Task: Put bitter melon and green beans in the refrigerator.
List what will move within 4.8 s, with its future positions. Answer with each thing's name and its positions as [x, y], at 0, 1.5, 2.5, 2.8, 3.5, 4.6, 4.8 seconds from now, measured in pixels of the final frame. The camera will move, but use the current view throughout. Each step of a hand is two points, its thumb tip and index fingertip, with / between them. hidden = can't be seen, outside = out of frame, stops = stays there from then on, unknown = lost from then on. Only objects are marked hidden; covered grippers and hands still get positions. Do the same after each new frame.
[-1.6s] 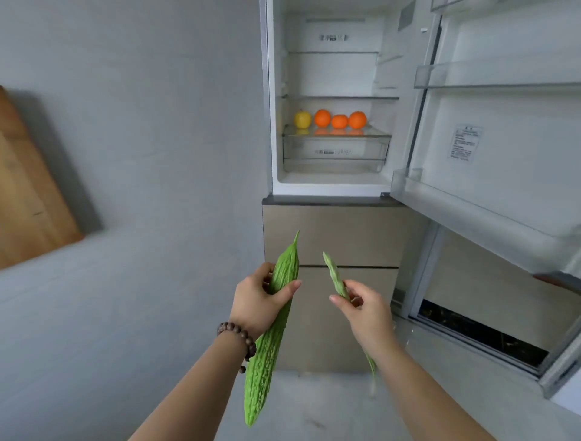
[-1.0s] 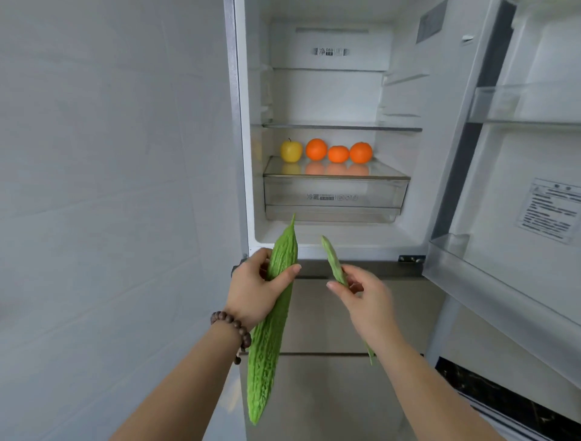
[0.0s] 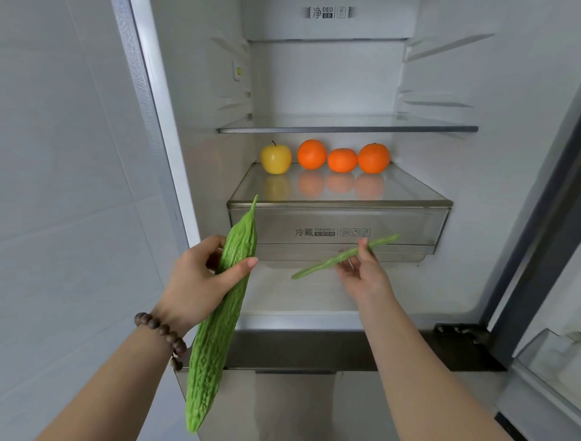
bitter melon: [222, 318] [214, 374] [181, 333] [207, 291] [356, 205] [319, 271] [319, 271]
green bean pod: [345, 256] [379, 267] [313, 271] [313, 271] [313, 271] hidden hidden
clear plastic fridge drawer: [336, 235] [336, 288] stops
left hand: [256, 258]/[239, 260] [249, 296]/[235, 295] [202, 268]/[191, 269] [236, 217]/[219, 221] [427, 205]/[406, 182] [392, 227]/[374, 226] [376, 221]/[361, 209]
right hand: [357, 238]/[352, 237] [372, 229]/[353, 223] [288, 233]/[287, 220] [303, 238]/[300, 231] [414, 292]/[418, 252] [423, 327]/[424, 285] [413, 334]/[418, 288]

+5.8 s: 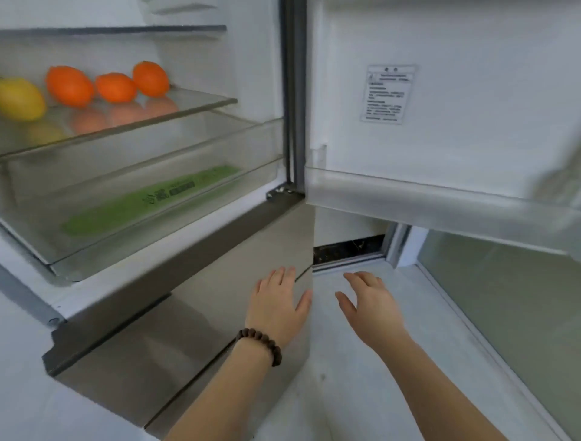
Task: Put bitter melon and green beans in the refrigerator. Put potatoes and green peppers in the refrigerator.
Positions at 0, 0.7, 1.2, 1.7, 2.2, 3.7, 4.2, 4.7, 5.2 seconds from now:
left hand: [309, 285]/[292, 262] outside unknown
right hand: [338, 289]/[346, 269] outside unknown

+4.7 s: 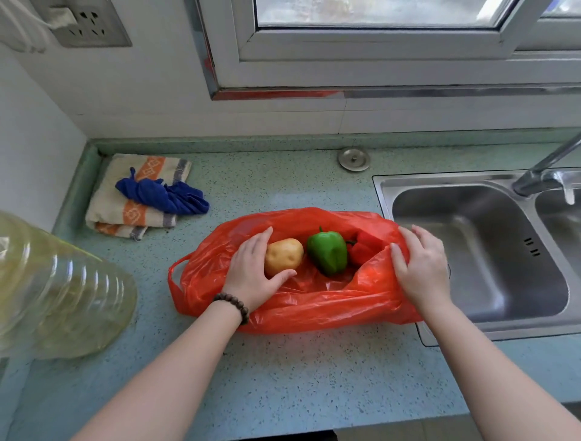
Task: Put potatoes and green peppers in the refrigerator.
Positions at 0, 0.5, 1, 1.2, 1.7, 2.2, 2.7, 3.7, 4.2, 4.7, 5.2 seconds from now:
yellow potato: [284, 256] [287, 255] [287, 243] [306, 239] [460, 327] outside hidden hidden hidden hidden hidden
green bell pepper: [328, 252] [319, 250] [337, 244] [370, 244] [543, 393] outside hidden hidden hidden hidden hidden
red plastic bag: [304, 273] [294, 286] stops
left hand: [294, 270]/[269, 226] [298, 270]/[281, 230] [300, 255]/[276, 216] [320, 253]/[296, 213] [474, 360]/[465, 292] outside unknown
right hand: [393, 244]/[401, 232] [313, 267]/[319, 223] [326, 258]/[344, 212] [352, 257]/[386, 212] [510, 394]/outside outside unknown

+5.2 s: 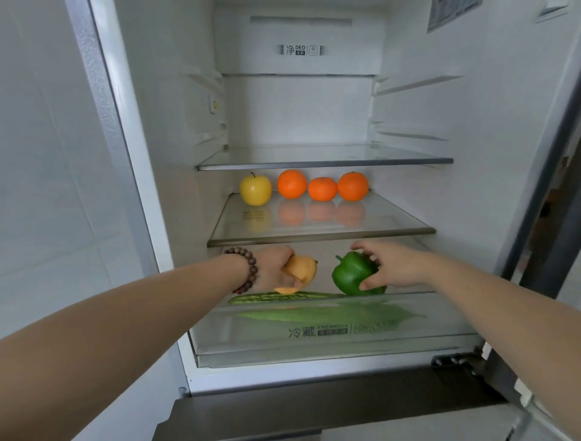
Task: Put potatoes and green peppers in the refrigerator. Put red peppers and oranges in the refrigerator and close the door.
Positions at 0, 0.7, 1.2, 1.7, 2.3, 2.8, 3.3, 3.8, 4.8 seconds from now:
yellow potato: [299, 271] [311, 278] [309, 281] [309, 281] [309, 281] hidden hidden hidden hidden
left hand: [301, 282]/[292, 262] [320, 283]/[306, 256] [326, 265]/[299, 263] [343, 297]/[314, 250] outside unknown
right hand: [357, 289]/[348, 248] [359, 290]/[351, 249] [344, 259]/[346, 260] [361, 294]/[361, 265] outside unknown

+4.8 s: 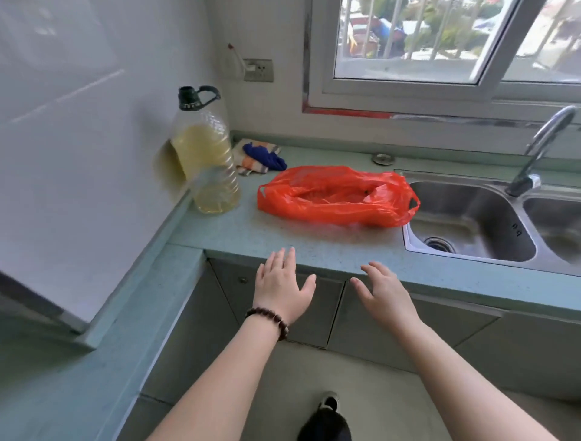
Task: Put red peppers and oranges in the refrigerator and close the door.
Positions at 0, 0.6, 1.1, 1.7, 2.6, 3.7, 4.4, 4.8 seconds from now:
red bell pepper: hidden [378, 196] [378, 196] [378, 196] [378, 196] [374, 185] [392, 183] [484, 283]
orange: hidden hidden hidden [384, 223] [384, 223] [374, 207] [422, 201] [520, 343]
red plastic bag: [338, 195] [338, 195] [330, 198] [339, 206] [337, 209] [339, 196] stops
left hand: [312, 271]/[290, 243] [355, 202]/[344, 180] [358, 209]/[361, 201] [373, 226]/[372, 220] [375, 188]/[373, 188] [376, 191]/[369, 170] [394, 190]/[394, 163] [476, 292]/[501, 258]
right hand: [354, 277]/[362, 264] [380, 201]/[383, 185] [388, 195]/[385, 198] [402, 226]/[402, 226] [400, 217]/[410, 210] [362, 204]/[383, 191] [404, 199]/[444, 190] [489, 321]/[569, 350]

